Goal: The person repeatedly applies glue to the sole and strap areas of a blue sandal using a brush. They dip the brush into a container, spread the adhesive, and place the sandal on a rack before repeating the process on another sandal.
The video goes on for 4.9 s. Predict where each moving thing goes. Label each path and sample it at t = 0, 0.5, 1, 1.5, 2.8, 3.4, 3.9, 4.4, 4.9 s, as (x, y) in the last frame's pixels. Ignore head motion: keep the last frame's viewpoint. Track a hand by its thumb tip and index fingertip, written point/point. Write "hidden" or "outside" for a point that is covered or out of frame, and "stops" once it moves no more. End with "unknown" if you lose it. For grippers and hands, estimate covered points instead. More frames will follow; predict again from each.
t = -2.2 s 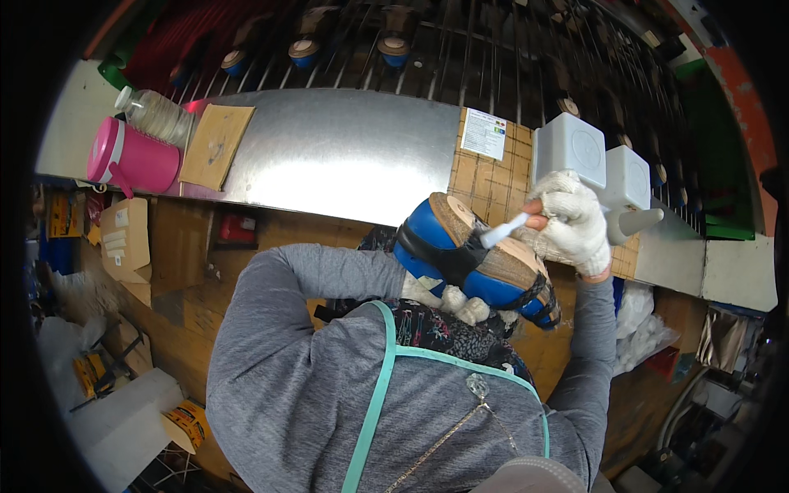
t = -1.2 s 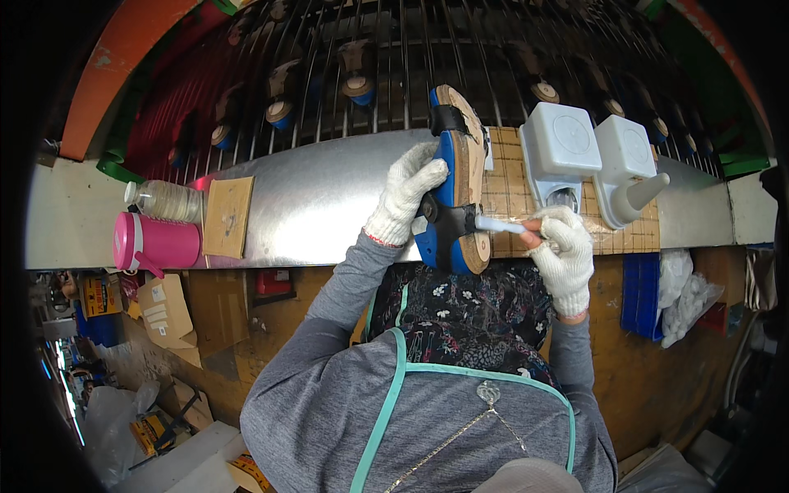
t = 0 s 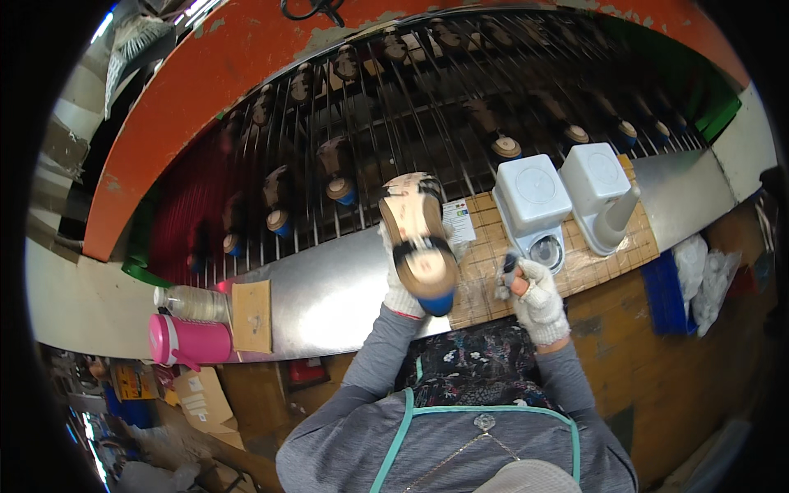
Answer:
blue sandal with black straps: (417, 240) (409, 167) (404, 152) stops
blue sandal with black straps: (497, 136) (497, 136) (497, 136) (506, 139) (456, 236) (382, 265) (375, 272) (489, 266) (495, 268)
white glue brush: (513, 271) (519, 284) (561, 203) hidden (522, 163) (575, 254) (575, 263) (570, 250) (527, 247)
left hand: (392, 231)/(428, 219) (389, 172)/(432, 177) (431, 179)/(475, 178) (469, 189)/(505, 204) (450, 256)/(492, 209) (388, 305)/(372, 245) (395, 255)/(378, 263) (484, 251)/(472, 232) (495, 272)/(483, 254)
right hand: (512, 279)/(503, 277) (531, 284)/(513, 280) (560, 227)/(543, 243) (500, 126)/(511, 130) (503, 232)/(529, 209) (590, 272)/(595, 271) (591, 271)/(595, 274) (593, 269)/(601, 261) (541, 268)/(543, 257)

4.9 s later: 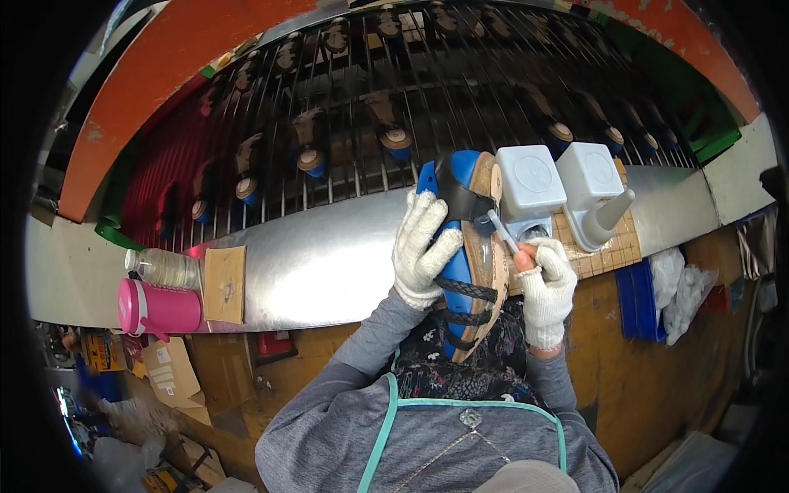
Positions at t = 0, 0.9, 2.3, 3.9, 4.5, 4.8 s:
blue sandal with black straps: (469, 250) (465, 251) (471, 261) (445, 245) (439, 226) (438, 219)
white glue brush: (503, 233) (511, 209) (516, 247) (492, 234) (491, 253) (502, 242)
left hand: (467, 255)/(457, 235) (454, 253)/(460, 236) (470, 266)/(471, 241) (442, 243)/(449, 234) (438, 219)/(441, 209) (442, 215)/(435, 204)
right hand: (515, 255)/(518, 245) (538, 226)/(545, 216) (542, 252)/(549, 238) (522, 252)/(531, 240) (513, 267)/(519, 256) (516, 260)/(515, 255)

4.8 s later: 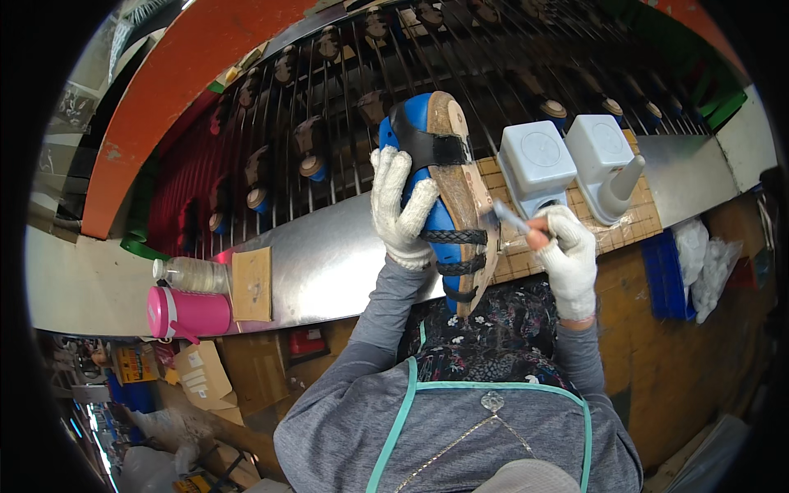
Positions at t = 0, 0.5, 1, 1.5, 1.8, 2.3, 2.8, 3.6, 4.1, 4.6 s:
white glue brush: (512, 218) (508, 255) (503, 233) (506, 244) (506, 247) (509, 214) (507, 240) (502, 241) (502, 232) (501, 233)
left hand: (449, 196)/(438, 184) (450, 193)/(421, 181) (453, 202)/(432, 189) (451, 195)/(434, 179) (455, 191)/(430, 170) (458, 189)/(431, 161) (448, 191)/(427, 164) (442, 188)/(418, 160) stops
right hand: (526, 234)/(526, 230) (519, 276)/(517, 275) (523, 258)/(530, 252) (519, 260)/(526, 248) (521, 261)/(528, 248) (524, 240)/(525, 237) (521, 260)/(524, 258) (517, 257)/(520, 250) (520, 256)/(525, 254) (516, 254)/(521, 243)

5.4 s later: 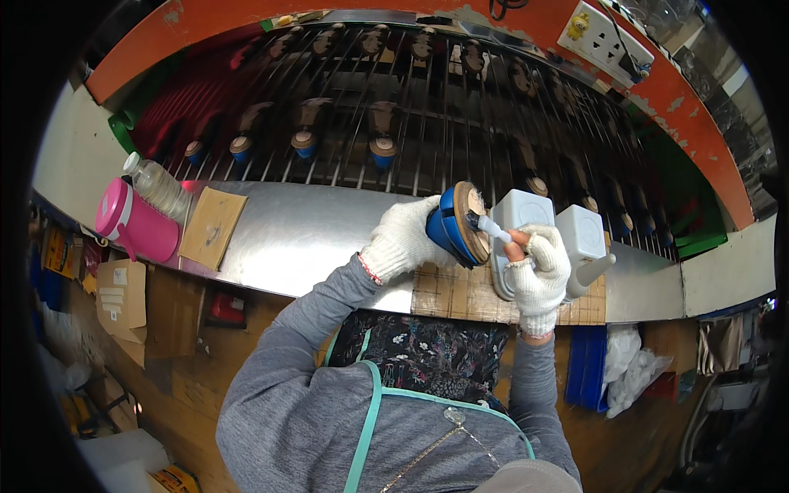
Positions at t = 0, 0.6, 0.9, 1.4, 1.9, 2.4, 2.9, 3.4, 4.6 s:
blue sandal with black straps: (459, 224) (456, 261) (460, 277) (480, 303) (434, 270) (420, 266) (464, 272) (459, 276) (470, 258)
white glue brush: (494, 229) (490, 250) (495, 263) (511, 257) (530, 292) (533, 297) (525, 275) (499, 258) (496, 274)
left hand: (447, 263)/(443, 211) (446, 317)/(463, 272) (445, 328)/(465, 297) (451, 347)/(480, 327) (404, 234)/(454, 239) (382, 220)/(430, 238) (455, 246)/(467, 248) (458, 274)/(456, 257) (466, 229)/(473, 235)
right hand: (505, 247)/(511, 234) (497, 263)/(501, 250) (501, 273)/(505, 262) (523, 267)/(526, 257) (541, 314)/(544, 313) (546, 310)/(546, 309) (541, 295)/(548, 290) (512, 278)/(518, 273) (509, 287)/(518, 279)

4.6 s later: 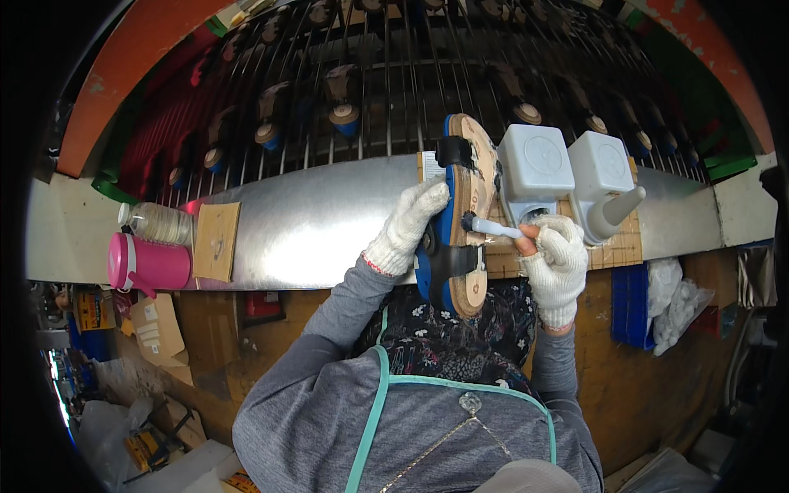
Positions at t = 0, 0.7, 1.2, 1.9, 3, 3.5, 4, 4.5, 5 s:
blue sandal with black straps: (461, 214) (454, 203) (458, 214) (469, 223) (444, 213) (448, 219) (427, 274) (448, 325) (463, 226)
white glue brush: (496, 228) (492, 260) (503, 243) (529, 184) (501, 246) (507, 257) (484, 247) (482, 264) (533, 269)
left hand: (444, 185)/(464, 187) (435, 164)/(458, 162) (445, 177)/(470, 175) (449, 186)/(470, 168) (441, 184)/(429, 171) (433, 167)/(450, 170) (449, 210)/(505, 230) (474, 265)/(513, 314) (433, 180)/(461, 178)
right hand: (514, 241)/(523, 230) (511, 267)/(521, 259) (526, 254)/(536, 246) (542, 216)/(547, 210) (523, 264)/(532, 257) (524, 267)/(532, 257) (504, 249)/(504, 231) (500, 259)/(499, 241) (551, 274)/(559, 265)

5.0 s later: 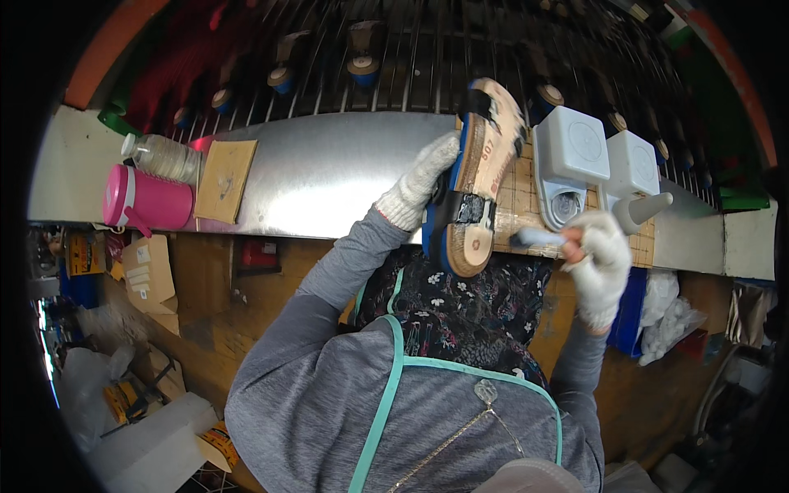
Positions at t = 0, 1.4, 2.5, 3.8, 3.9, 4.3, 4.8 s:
blue sandal with black straps: (476, 176) (503, 174) (448, 55) (448, 43) stops
blue sandal with black straps: (545, 84) (545, 84) (545, 84) (520, 92) (500, 122) (422, 185) (378, 164)
white glue brush: (540, 238) (551, 128) (578, 199) (557, 45) (556, 72) (589, 228) (578, 228)
left hand: (449, 136)/(476, 141) (446, 174)/(486, 156) (423, 73)/(451, 87) (447, 92)/(533, 108) (465, 130)/(525, 122) (401, 181)/(440, 129) (370, 173)/(355, 123)
right hand: (558, 246)/(566, 239) (569, 159)/(576, 157) (578, 215)/(574, 210) (543, 98)/(558, 87) (538, 151)/(555, 126) (592, 254)/(596, 256) (584, 253)/(591, 252)

